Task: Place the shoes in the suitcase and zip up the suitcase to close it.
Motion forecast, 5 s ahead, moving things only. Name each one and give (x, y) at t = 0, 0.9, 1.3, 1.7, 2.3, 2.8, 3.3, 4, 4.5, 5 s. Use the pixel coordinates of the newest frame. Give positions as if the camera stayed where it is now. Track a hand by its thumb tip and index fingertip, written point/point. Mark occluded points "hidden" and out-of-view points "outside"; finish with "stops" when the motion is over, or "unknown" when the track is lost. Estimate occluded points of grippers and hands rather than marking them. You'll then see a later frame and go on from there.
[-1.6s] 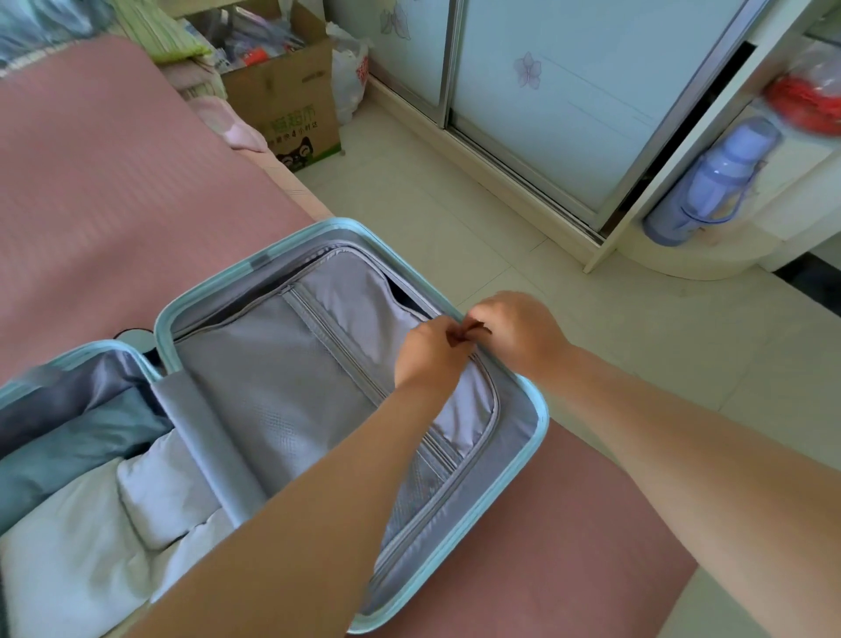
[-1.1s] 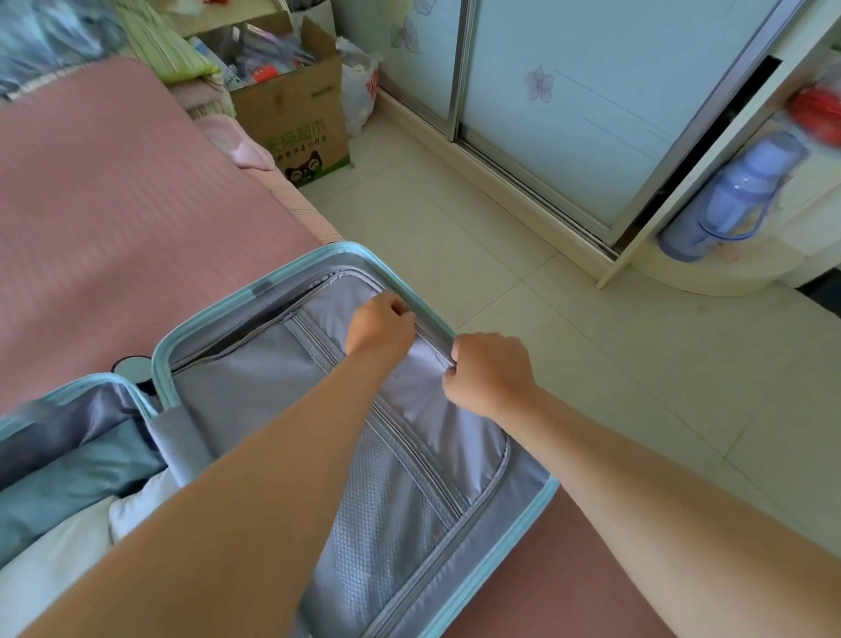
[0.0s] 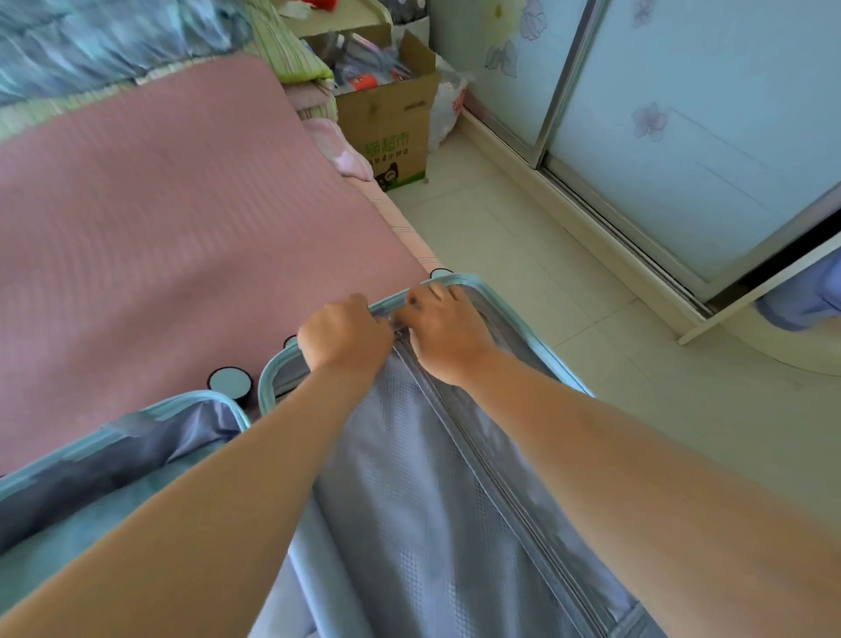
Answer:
light blue hard-shell suitcase: (322, 539) (315, 579) outside outside outside outside outside outside outside outside
left hand: (370, 317)/(363, 325) outside outside outside outside outside outside outside outside outside
right hand: (424, 327)/(408, 323) (88, 431)/(143, 416) (62, 494)/(19, 535) outside/(127, 607) outside outside outside outside outside outside

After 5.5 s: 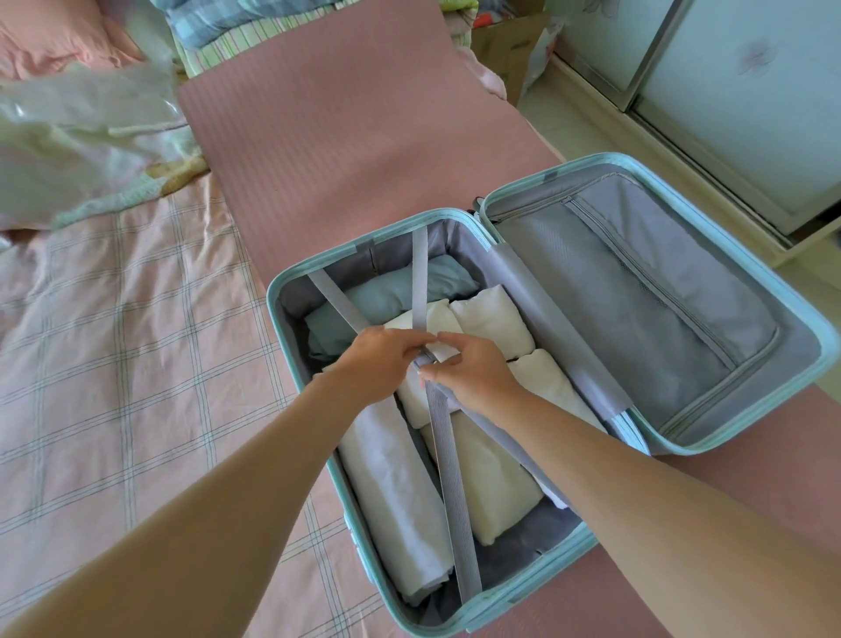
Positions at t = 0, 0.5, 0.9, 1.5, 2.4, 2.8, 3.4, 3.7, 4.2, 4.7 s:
light blue hard-shell suitcase: (545, 362) (531, 343) (550, 328) (676, 308) (455, 388) (460, 382) (476, 368) (481, 379) (481, 416) (448, 420)
left hand: (410, 346)/(435, 331) (646, 276)/(639, 249) (737, 251)/(751, 214) (791, 156)/outside (321, 473)/(403, 412) (639, 354)/(695, 324) (648, 370)/(630, 386) (649, 370)/(619, 383) (628, 462)/(628, 395) outside
right hand: (423, 370)/(428, 342) (747, 275)/(737, 251) (769, 280)/(762, 279) outside (439, 491)/(450, 420) (684, 422)/(653, 421) (622, 406)/(590, 391) (647, 412)/(637, 411) (561, 600)/outside outside

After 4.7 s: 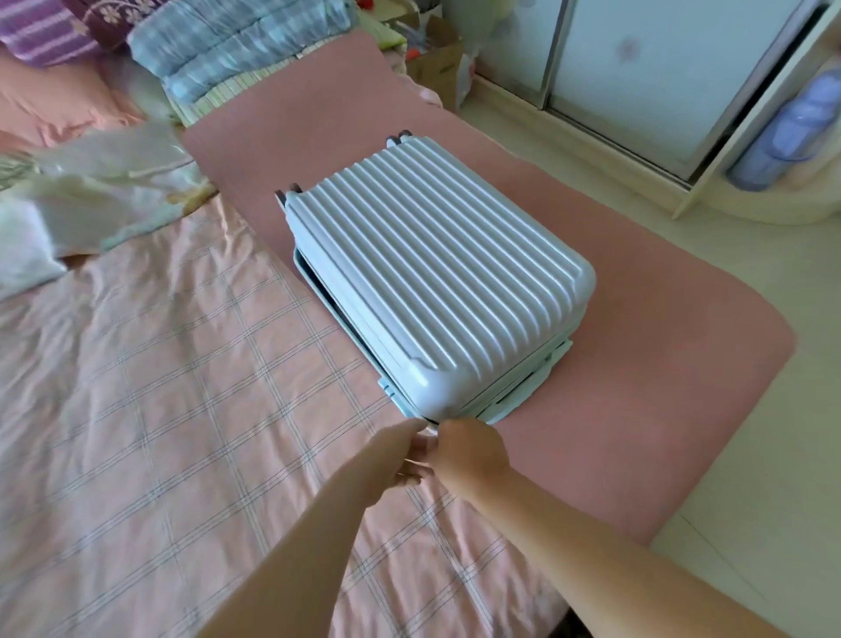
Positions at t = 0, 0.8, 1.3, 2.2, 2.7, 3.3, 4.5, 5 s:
light blue hard-shell suitcase: (440, 276) (440, 276) (468, 261) (492, 252) (473, 255) (507, 245) (525, 153) (525, 144)
left hand: (430, 426)/(432, 450) (429, 421)/(425, 434) (476, 431)/(480, 415) (525, 345)/(532, 285) (440, 365)/(446, 344) (536, 276)/(538, 283) (522, 133)/(520, 126) (407, 104)/(410, 116)
right hand: (440, 434)/(444, 444) (498, 451)/(501, 416) (592, 376)/(576, 364) (580, 392)/(586, 412) (566, 377)/(560, 403) (712, 280)/(702, 296) (538, 88)/(528, 114) (445, 103)/(427, 99)

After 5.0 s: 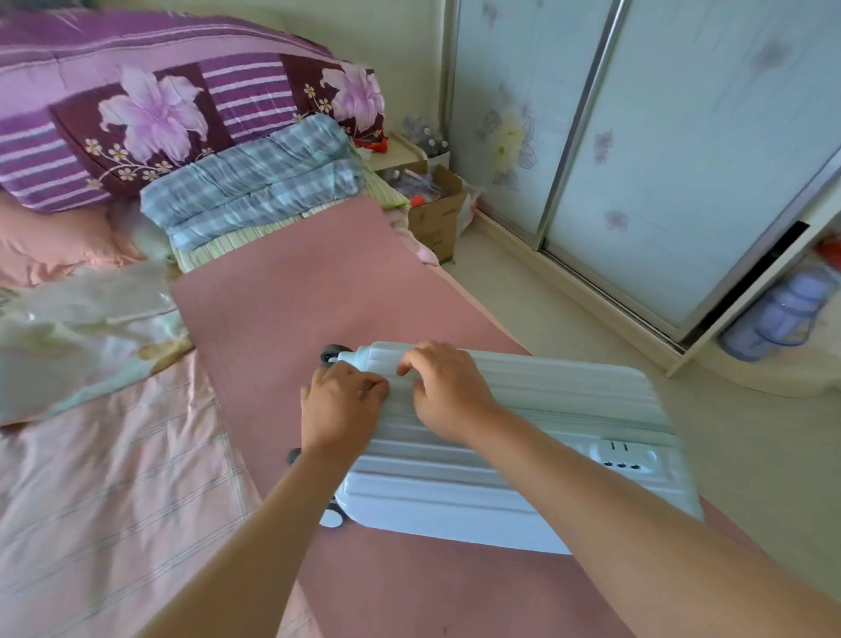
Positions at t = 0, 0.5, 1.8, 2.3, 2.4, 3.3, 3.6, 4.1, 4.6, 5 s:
light blue hard-shell suitcase: (506, 447) (482, 446) (459, 474) (457, 513) (449, 555) (433, 606) (444, 583) (450, 581) (447, 577) (431, 574)
left hand: (380, 381)/(384, 390) (338, 399)/(332, 407) (299, 458)/(310, 458) (295, 410)/(316, 416) (305, 428)/(321, 451) (299, 472)/(320, 472) (360, 500)/(376, 504) (368, 506)/(395, 500) (359, 504)/(373, 498) (347, 505)/(347, 504)
right hand: (422, 386)/(403, 375) (330, 412)/(342, 410) (320, 391)/(316, 378) (320, 414)/(339, 420) (312, 427)/(309, 436) (378, 487)/(369, 498) (400, 503)/(390, 512) (405, 506)/(410, 511) (366, 482)/(364, 483) (322, 461)/(314, 467)

